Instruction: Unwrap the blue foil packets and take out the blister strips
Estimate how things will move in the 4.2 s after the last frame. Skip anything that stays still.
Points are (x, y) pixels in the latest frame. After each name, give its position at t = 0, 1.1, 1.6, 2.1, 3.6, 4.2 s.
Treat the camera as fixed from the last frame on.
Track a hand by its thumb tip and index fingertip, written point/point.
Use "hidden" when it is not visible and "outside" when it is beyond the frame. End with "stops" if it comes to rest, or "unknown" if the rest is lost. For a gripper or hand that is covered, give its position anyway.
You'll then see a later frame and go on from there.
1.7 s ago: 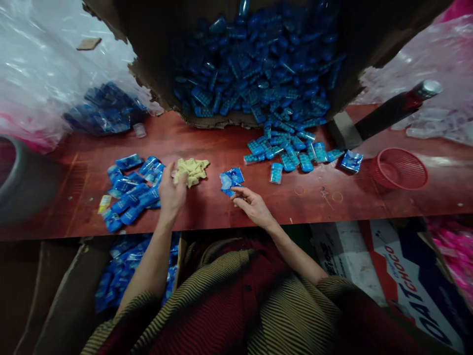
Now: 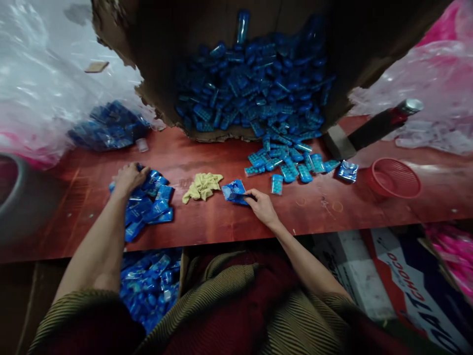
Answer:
blue foil sleeve: (238, 197) (228, 202) (231, 203) (231, 208) stops
blue blister strip: (277, 184) (277, 184) (277, 184) (277, 184) (277, 184) (260, 177)
left hand: (151, 169)/(142, 169) (230, 196)/(228, 199) (233, 197)/(230, 200) (228, 199)/(226, 205) (222, 201)/(227, 210) (222, 202)/(226, 211)
right hand: (245, 197)/(242, 198) (231, 200)/(235, 208) (235, 198)/(238, 207) (237, 197)/(235, 196) (267, 188)/(274, 179) (257, 182)/(259, 168)

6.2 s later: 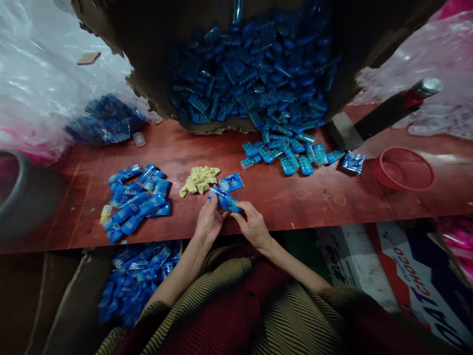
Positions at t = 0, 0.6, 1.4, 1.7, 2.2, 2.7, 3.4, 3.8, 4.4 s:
blue foil sleeve: (222, 199) (224, 202) (228, 206) (228, 208) (226, 205) (221, 206) (211, 209) (134, 189) hidden
blue blister strip: (229, 204) (227, 206) (230, 209) (231, 210) (229, 207) (224, 208) (214, 209) (134, 189) hidden
pile of blue foil packets: (137, 202) (137, 202) (137, 202) (137, 202) (137, 202) (137, 202) (137, 202) (125, 206) (132, 211)
left hand: (218, 192)/(220, 197) (225, 198)/(228, 198) (228, 208)/(234, 207) (229, 209)/(237, 217) (229, 208)/(240, 215) (223, 204)/(235, 211) (216, 206)/(230, 214) (144, 189)/(143, 191) unknown
right hand: (234, 214)/(230, 207) (231, 214)/(233, 196) (230, 223)/(225, 192) (231, 221)/(228, 194) (232, 213)/(227, 198) (229, 211)/(222, 198) (219, 212)/(215, 204) (164, 204)/(164, 183) (137, 195)/(143, 182)

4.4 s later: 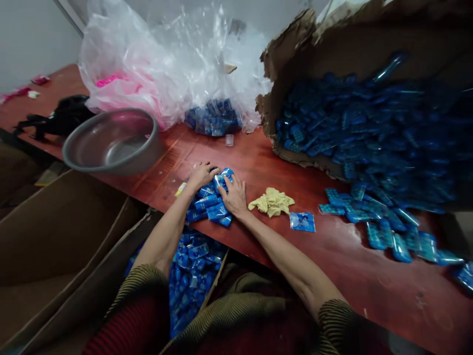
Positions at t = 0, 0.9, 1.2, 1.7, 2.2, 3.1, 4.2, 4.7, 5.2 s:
yellow cloth: (272, 202) (272, 202) (272, 202) (285, 199) (272, 194) (266, 194) stops
pile of blue foil packets: (211, 200) (169, 280) hidden hidden hidden hidden hidden hidden hidden
bunch of blue blister strips: hidden hidden hidden hidden hidden (383, 159) (355, 178) (356, 198) (378, 213)
right hand: (217, 188)/(223, 177) (200, 241)/(193, 237) (237, 247)/(231, 239) (265, 191)/(262, 182) (290, 236)/(297, 218) (401, 143)/(400, 136) (373, 167)/(371, 162) (372, 190)/(368, 179) (394, 276)/(388, 270)

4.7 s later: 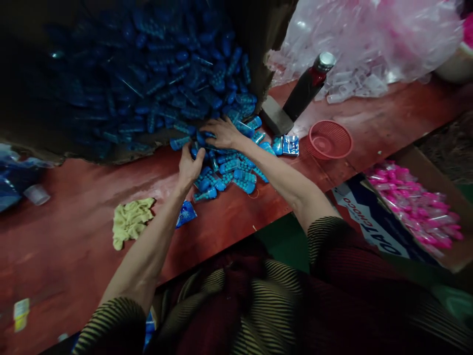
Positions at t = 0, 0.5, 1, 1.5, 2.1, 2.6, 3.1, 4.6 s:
bunch of blue blister strips: (209, 150) (219, 154) stops
thin rubber band: (253, 192) hidden hidden hidden (257, 201) (255, 214) (260, 218) (284, 183)
right hand: (205, 139)/(198, 130) (254, 193)/(253, 189) (254, 196)/(255, 195) (259, 197)/(254, 194) (261, 196)/(257, 198) (256, 214)/(251, 211) (285, 211)/(284, 215) unknown

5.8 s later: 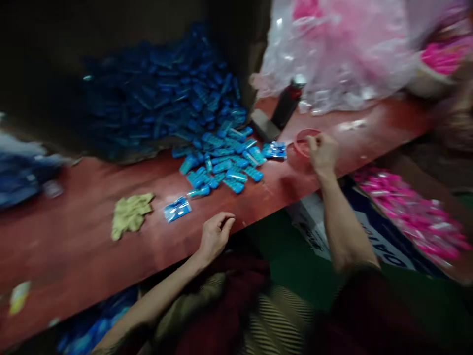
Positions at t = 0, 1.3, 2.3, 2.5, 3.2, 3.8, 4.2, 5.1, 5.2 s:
yellow cloth: (131, 214) (117, 220) (110, 227) stops
stack of blue foil sleeves: (177, 209) (162, 222) (152, 231) (149, 232) (143, 233) stops
blue foil sleeve: hidden hidden (157, 232) (154, 236) (158, 246) (158, 241) (157, 237) (160, 240) (164, 239)
left hand: (229, 220)/(232, 222) (129, 226)/(109, 219) (155, 243)/(141, 231) (147, 240)/(148, 236) (153, 241)/(157, 239) (154, 235)/(158, 233) (153, 230)/(157, 232) (156, 234)/(158, 240) (159, 235)/(160, 238)
right hand: (301, 139)/(296, 146) (169, 233)/(163, 222) (163, 234)/(164, 232) (159, 240)/(159, 239) (158, 239)/(164, 244) (157, 237)/(162, 238) (156, 231)/(165, 238) (159, 226)/(158, 226) (167, 220)/(166, 220)

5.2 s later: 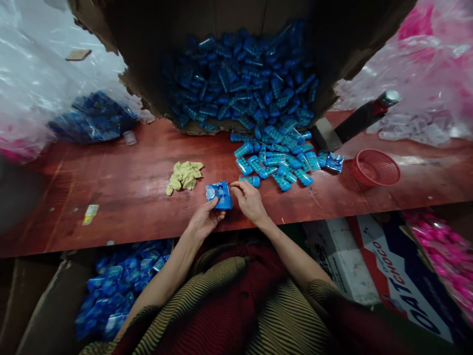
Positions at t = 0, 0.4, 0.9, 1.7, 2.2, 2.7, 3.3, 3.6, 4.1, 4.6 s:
blue foil sleeve: (223, 201) (220, 200) (218, 199) stops
blue blister strip: (251, 180) (243, 184) (238, 197) (235, 201) stops
left hand: (220, 196)/(221, 200) (214, 198)/(217, 201) (213, 197)/(217, 200) (210, 195)/(213, 197) stops
right hand: (234, 187)/(231, 186) (244, 189)/(243, 187) (239, 203)/(234, 193) (238, 206)/(229, 198) (239, 206)/(230, 198) (238, 206)/(230, 197) (236, 208)/(230, 197) (237, 208)/(231, 197) (236, 210)/(231, 198) (235, 211)/(229, 200)

